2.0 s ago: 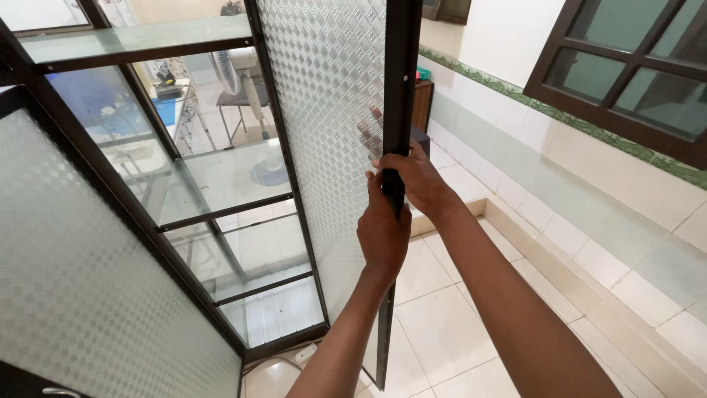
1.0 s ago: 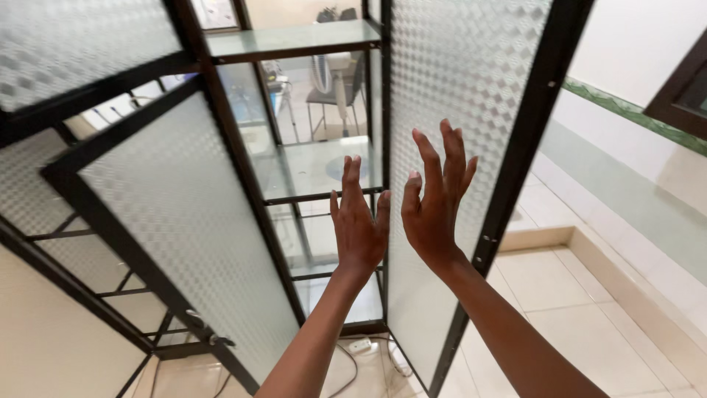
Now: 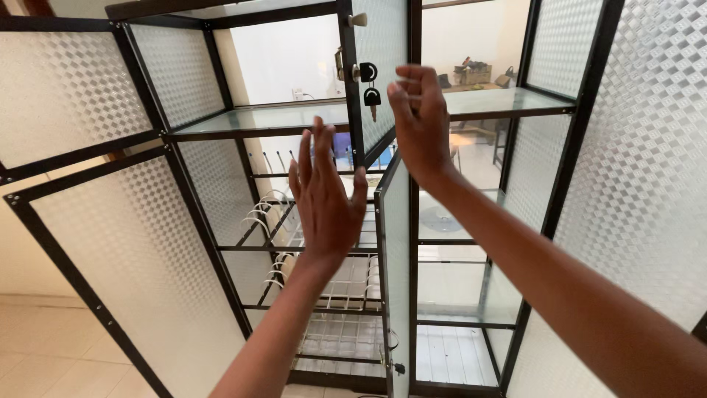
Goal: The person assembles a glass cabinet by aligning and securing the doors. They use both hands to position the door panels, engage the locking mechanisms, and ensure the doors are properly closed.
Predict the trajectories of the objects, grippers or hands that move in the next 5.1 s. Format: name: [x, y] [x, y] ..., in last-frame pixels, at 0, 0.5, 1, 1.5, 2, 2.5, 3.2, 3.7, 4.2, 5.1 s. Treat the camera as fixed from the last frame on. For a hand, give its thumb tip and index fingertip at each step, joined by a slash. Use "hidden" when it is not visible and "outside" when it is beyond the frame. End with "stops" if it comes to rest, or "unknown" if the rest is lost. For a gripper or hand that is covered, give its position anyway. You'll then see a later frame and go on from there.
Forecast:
small patterned glass door with lock: [378, 66] [378, 66] [374, 69] [431, 66] [457, 67] [476, 58] [499, 55] [516, 62] stops
medium patterned glass door with lock: [395, 265] [395, 265] [395, 265] [386, 254] [418, 268] [443, 254] [459, 262] stops
small patterned glass door with knob: [64, 94] [64, 94] [64, 94] [64, 94] [64, 94] [64, 94] [64, 94] [64, 94] [64, 94] [12, 92]
bunch of black-headed keys: [370, 88] [370, 88] [358, 100] hidden hidden hidden hidden hidden hidden hidden
left hand: [360, 166]/[329, 124] [382, 145]/[337, 115] [375, 141]/[362, 134] [394, 190]/[371, 186] [446, 202]/[432, 217] [525, 191]/[492, 184] [385, 152]/[354, 132] [314, 123]/[289, 105] [251, 126]/[210, 76] [56, 116]/outside
right hand: [393, 86]/[398, 78] [381, 50]/[386, 51] [362, 67]/[379, 38] [451, 46]/outside [492, 32]/outside [518, 38]/outside [555, 31]/outside [457, 58]/[453, 42] [298, 105]/[300, 56] [124, 121]/[132, 81]

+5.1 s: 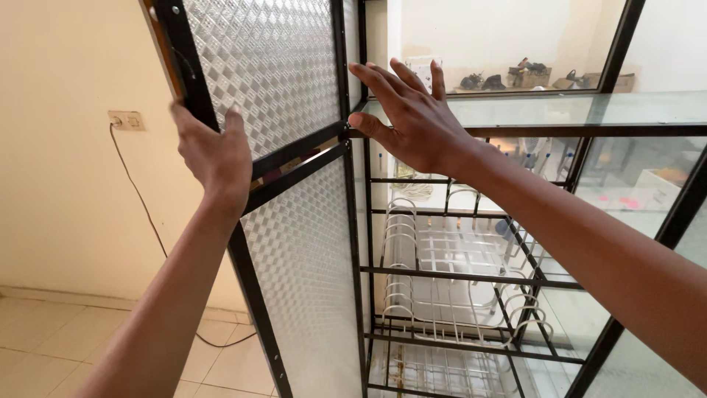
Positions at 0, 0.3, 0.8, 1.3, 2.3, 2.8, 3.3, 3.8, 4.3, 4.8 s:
small patterned glass door with knob: [265, 72] [298, 67] [384, 63] [401, 56] [455, 45] [471, 33] [484, 23] [484, 18] [468, 16] [451, 17]
left hand: [230, 111]/[170, 86] [278, 117]/[263, 108] [439, 115]/[400, 69] [482, 114]/[445, 72] [536, 87]/[513, 59] [545, 83]/[526, 58] [535, 87]/[534, 58] [532, 86]/[532, 59] [505, 69]/[503, 41] [519, 76]/[514, 35]
right hand: [356, 122]/[355, 67] [351, 112]/[351, 77] [377, 26]/outside [445, 36]/[458, 25] [515, 23]/[519, 15] [526, 24]/[524, 28] [534, 19]/[526, 22] [536, 18]/[526, 21] [532, 21]/[522, 24] [527, 26]/[515, 25]

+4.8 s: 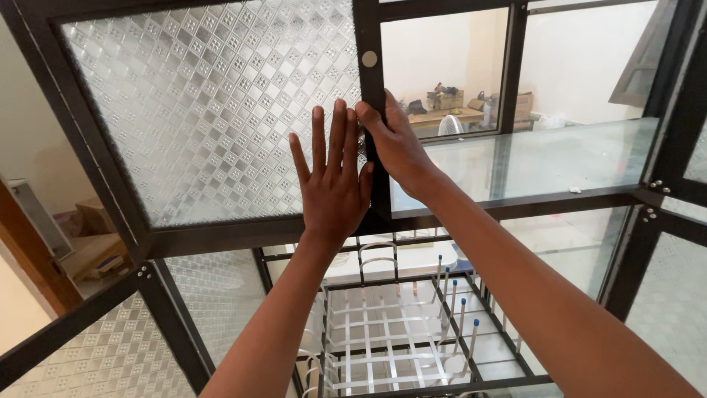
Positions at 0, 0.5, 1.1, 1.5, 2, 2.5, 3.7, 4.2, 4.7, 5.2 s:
small patterned glass door with lock: [690, 133] [690, 133] [690, 133] [690, 133] [690, 133] [690, 133] [690, 133] outside outside outside
left hand: [368, 158]/[350, 113] [366, 156]/[350, 113] [369, 159]/[340, 117] [362, 155]/[337, 114] [364, 162]/[345, 118] [436, 130]/[421, 73] outside outside outside outside
right hand: [359, 103]/[353, 98] [360, 104]/[352, 97] [360, 114]/[389, 64] [378, 126]/[376, 84] [380, 139]/[378, 92] [487, 121]/[526, 59] outside outside outside outside

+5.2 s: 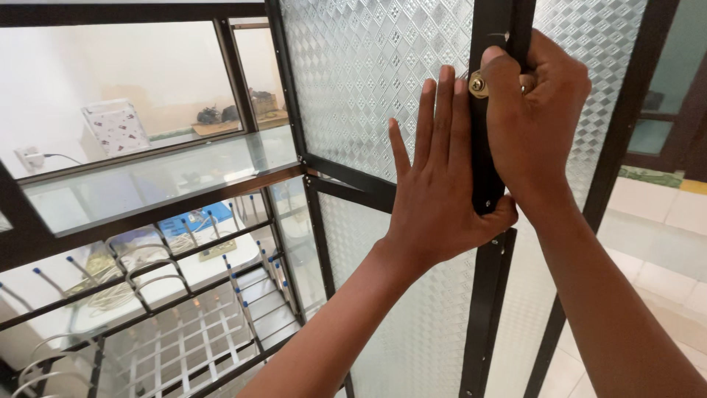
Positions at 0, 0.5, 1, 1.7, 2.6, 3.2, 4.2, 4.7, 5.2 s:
small patterned glass door with lock: [392, 88] [338, 108] [261, 129] [172, 123] [178, 81] [162, 76] [110, 78] [119, 82] [123, 86]
bunch of black-headed keys: hidden hidden [260, 134] hidden hidden hidden [14, 160] [21, 161] [28, 159]
left hand: [506, 194]/[454, 88] [459, 209]/[391, 121] [326, 241]/[289, 161] [145, 249]/[129, 223] [126, 218]/[32, 167] [126, 203]/[54, 159] [122, 207]/[51, 146] [122, 208]/[54, 145] [118, 203]/[58, 149]
right hand: [496, 56]/[486, 89] [402, 67]/[416, 98] [239, 101]/[316, 119] [51, 105]/[129, 141] [42, 99]/[112, 137] [56, 98]/[114, 135] [49, 91]/[101, 125] [48, 104]/[98, 135] [51, 103]/[103, 139]

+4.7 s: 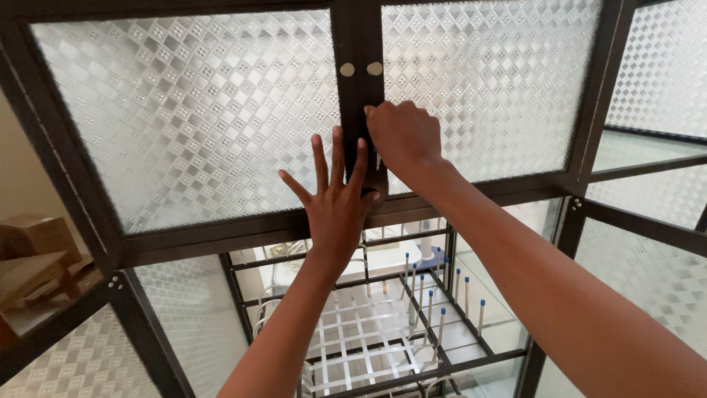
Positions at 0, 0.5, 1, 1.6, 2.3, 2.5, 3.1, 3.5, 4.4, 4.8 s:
small patterned glass door with lock: [481, 91] [486, 93] [492, 88] [495, 86] [489, 85] [490, 85] [465, 107] stops
bunch of black-headed keys: [379, 149] [383, 148] hidden hidden hidden hidden [375, 126] stops
left hand: [380, 198]/[363, 140] [380, 193]/[364, 143] [378, 204]/[361, 142] [387, 192]/[359, 137] [383, 190]/[354, 135] [384, 191]/[354, 136] [381, 189]/[352, 136] [380, 190]/[351, 137] [362, 191]/[334, 152] [423, 230]/[400, 184]
right hand: [368, 108]/[384, 135] [370, 108]/[387, 139] [368, 128]/[386, 138] [373, 121]/[386, 127] [384, 133]/[399, 133] [389, 132]/[395, 132] [397, 167]/[409, 122] [400, 178]/[416, 143] [580, 222]/[560, 173] [641, 238]/[631, 192]

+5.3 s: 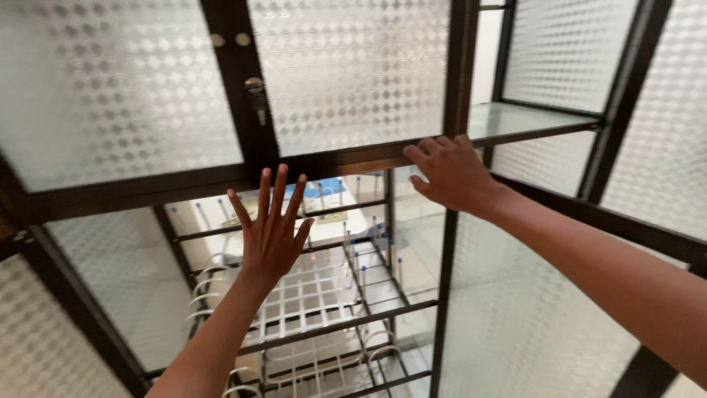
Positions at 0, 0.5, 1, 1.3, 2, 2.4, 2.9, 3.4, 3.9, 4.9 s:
medium patterned glass door with handle: [39, 337] [39, 337] outside outside outside outside [147, 388] [139, 380] [142, 371] [158, 360]
left hand: [313, 218]/[303, 176] [145, 221]/[97, 169] outside outside [30, 276]/[33, 248] [113, 247]/[101, 205] [154, 228]/[121, 190] [150, 227]/[108, 189] [155, 225]/[109, 192] [153, 185]/[97, 157]
right hand: [412, 179]/[410, 149] [255, 196]/[250, 168] [84, 254]/[77, 223] [4, 329]/outside outside/[52, 337] [44, 324]/[113, 316] [141, 273]/[196, 267] [159, 254]/[194, 266] [173, 252]/[206, 255] [236, 258]/[265, 274]

